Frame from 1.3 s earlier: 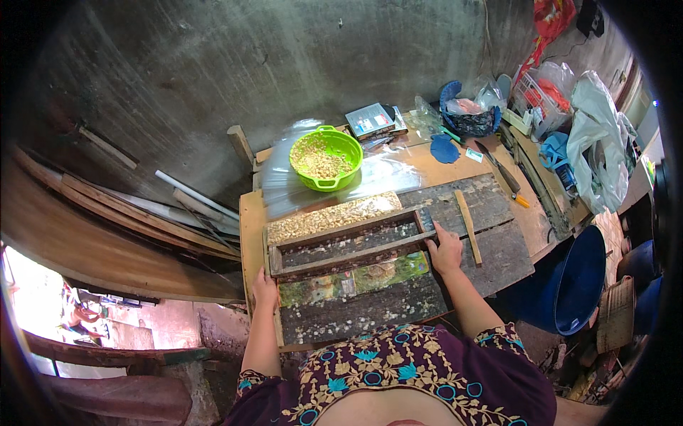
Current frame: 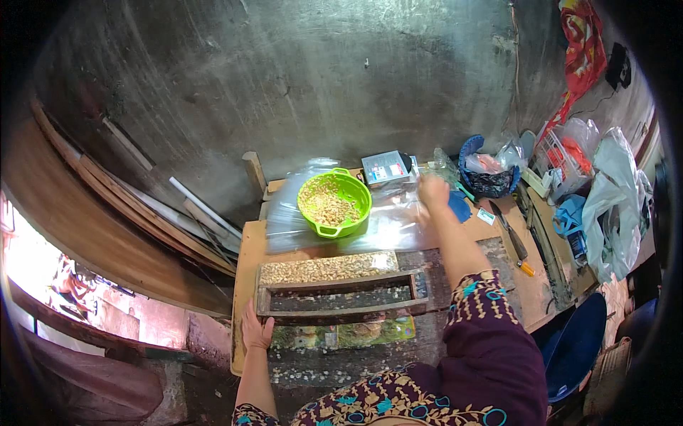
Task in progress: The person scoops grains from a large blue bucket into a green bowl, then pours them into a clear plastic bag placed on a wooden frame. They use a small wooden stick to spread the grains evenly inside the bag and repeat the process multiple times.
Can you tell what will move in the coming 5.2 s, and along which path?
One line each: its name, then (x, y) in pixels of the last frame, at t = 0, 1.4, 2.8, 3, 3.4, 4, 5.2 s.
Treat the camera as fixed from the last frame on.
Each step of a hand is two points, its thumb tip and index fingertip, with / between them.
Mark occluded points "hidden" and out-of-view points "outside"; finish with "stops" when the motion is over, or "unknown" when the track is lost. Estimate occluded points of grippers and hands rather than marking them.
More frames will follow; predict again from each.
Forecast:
clear plastic bag: (400, 213) (352, 259) (344, 299) (346, 294) (347, 297) stops
left hand: (274, 318)/(250, 299) (272, 235)/(270, 239) (269, 289)/(272, 284) (275, 290)/(275, 285) (268, 292)/(267, 287) (266, 304)/(270, 292) (282, 312)/(274, 301)
right hand: (419, 184)/(423, 187) (455, 217)/(456, 211) (429, 243)/(429, 243) (417, 250)/(415, 245) (433, 288)/(427, 268) (439, 297)/(426, 285) (418, 291)/(417, 288)

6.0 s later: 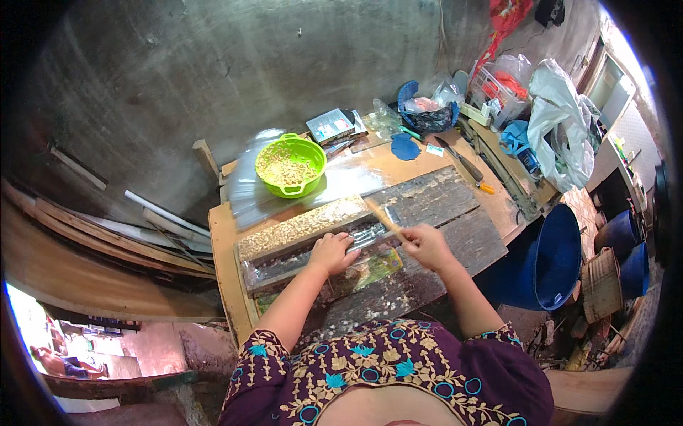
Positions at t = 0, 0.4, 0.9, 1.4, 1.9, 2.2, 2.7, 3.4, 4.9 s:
green plastic bowl: (290, 165) (290, 165) (290, 165) (291, 140) (568, 239) (584, 314) (566, 280) (511, 279) (574, 258)
left hand: (357, 253)/(352, 239) (327, 258)/(319, 232) (237, 301)/(213, 291) (312, 377)/(282, 371) (399, 350)/(391, 331) (448, 346)/(454, 326) (528, 266)/(531, 244) (525, 248)/(526, 231) (552, 264)/(549, 261)
right hand: (406, 242)/(405, 231) (385, 234)/(387, 227) (317, 165)/(323, 163) (320, 152)/(315, 151) (566, 264)/(558, 248) (574, 332)/(575, 327) (554, 295)/(572, 290) (500, 289)/(514, 283) (582, 263)/(573, 258)

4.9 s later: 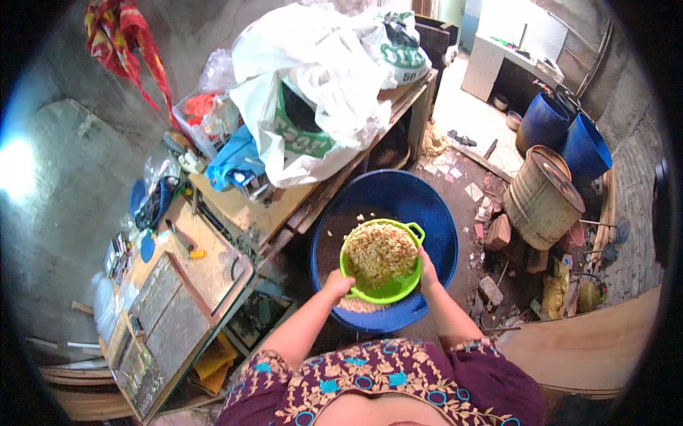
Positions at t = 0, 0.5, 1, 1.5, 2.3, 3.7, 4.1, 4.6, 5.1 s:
green plastic bowl: (381, 261) (356, 271) (203, 400) (161, 413) (133, 367) (121, 379) (119, 385) stops
left hand: (352, 280)/(354, 275) (326, 302)/(331, 287) outside/(198, 406) outside/(166, 421) (139, 384)/(138, 368) (122, 392)/(128, 380) (119, 397)/(125, 386) stops
right hand: (421, 249)/(408, 243) (403, 253)/(389, 245) (228, 408)/(204, 357) (164, 416)/(154, 364) (125, 366)/(130, 337) (111, 375)/(117, 351) (110, 380)/(116, 358) stops

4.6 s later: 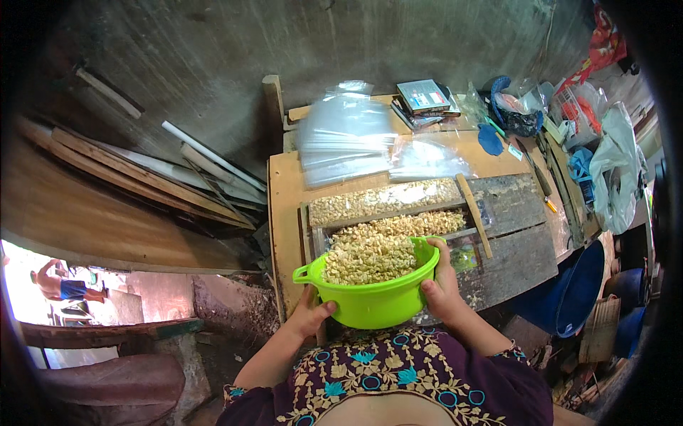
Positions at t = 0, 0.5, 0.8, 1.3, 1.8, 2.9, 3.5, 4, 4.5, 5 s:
green plastic bowl: (371, 281) (375, 281) (408, 274) (444, 261) (460, 262) (365, 228) (306, 222) (262, 262) (266, 280) (266, 283)
left hand: (334, 301)/(329, 271) (343, 305)/(336, 272) (372, 295)/(361, 266) (414, 286)/(400, 255) (422, 290)/(412, 260) (361, 271)/(324, 236) (303, 257)/(261, 247) (263, 298)/(237, 291) (263, 318)/(262, 303) (264, 322)/(264, 305)
right hand: (424, 283)/(431, 241) (428, 284)/(434, 243) (464, 274)/(462, 235) (500, 260)/(492, 227) (510, 266)/(503, 228) (354, 242)/(346, 256) (331, 177)/(313, 190) (338, 206)/(336, 209) (349, 220)/(342, 216) (350, 227)/(337, 219)

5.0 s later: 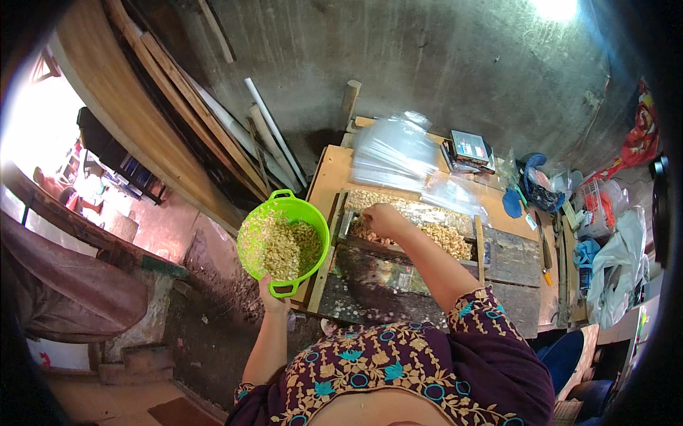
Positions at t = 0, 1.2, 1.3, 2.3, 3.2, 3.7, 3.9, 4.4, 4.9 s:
left hand: (265, 274)/(270, 262) (266, 278)/(273, 266) (266, 277)/(273, 266) (261, 274)/(270, 266) (252, 273)/(263, 264) stops
right hand: (374, 225)/(365, 215) (365, 238)/(357, 235) (368, 239)/(361, 236) (385, 240)/(379, 238) (401, 228)/(395, 224) (445, 240)/(440, 238) (454, 246)/(449, 240) (429, 250)/(426, 246) (441, 255)/(431, 248)

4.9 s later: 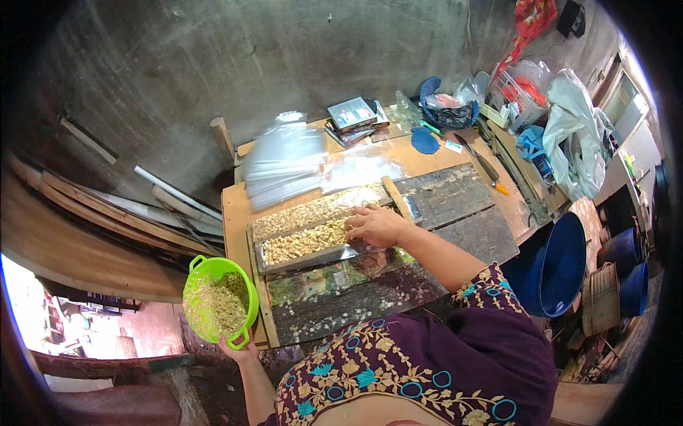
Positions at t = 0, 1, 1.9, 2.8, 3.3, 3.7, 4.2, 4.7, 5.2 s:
green plastic bowl: (221, 299) (220, 300) (244, 253) (291, 248) (297, 253) (300, 251) (313, 250) (319, 245) (313, 248)
small wooden stick: (400, 204) (400, 204) (400, 204) (400, 204) (400, 196) (410, 202) (414, 212) stops
left hand: (216, 336)/(230, 325) (215, 336)/(223, 324) (228, 305)/(230, 280) (266, 291)/(268, 271) (271, 294)/(275, 275) (277, 290)/(281, 273) (295, 287)/(274, 258) (306, 275)/(276, 247) (295, 281)/(275, 257)
right hand: (367, 235)/(354, 234) (388, 225)/(386, 225) (386, 214)/(384, 213) (361, 215)/(355, 216) (401, 214)/(400, 208) (414, 222)/(416, 218) (326, 243)/(315, 235) (305, 253)/(295, 263) (378, 182)/(372, 187)

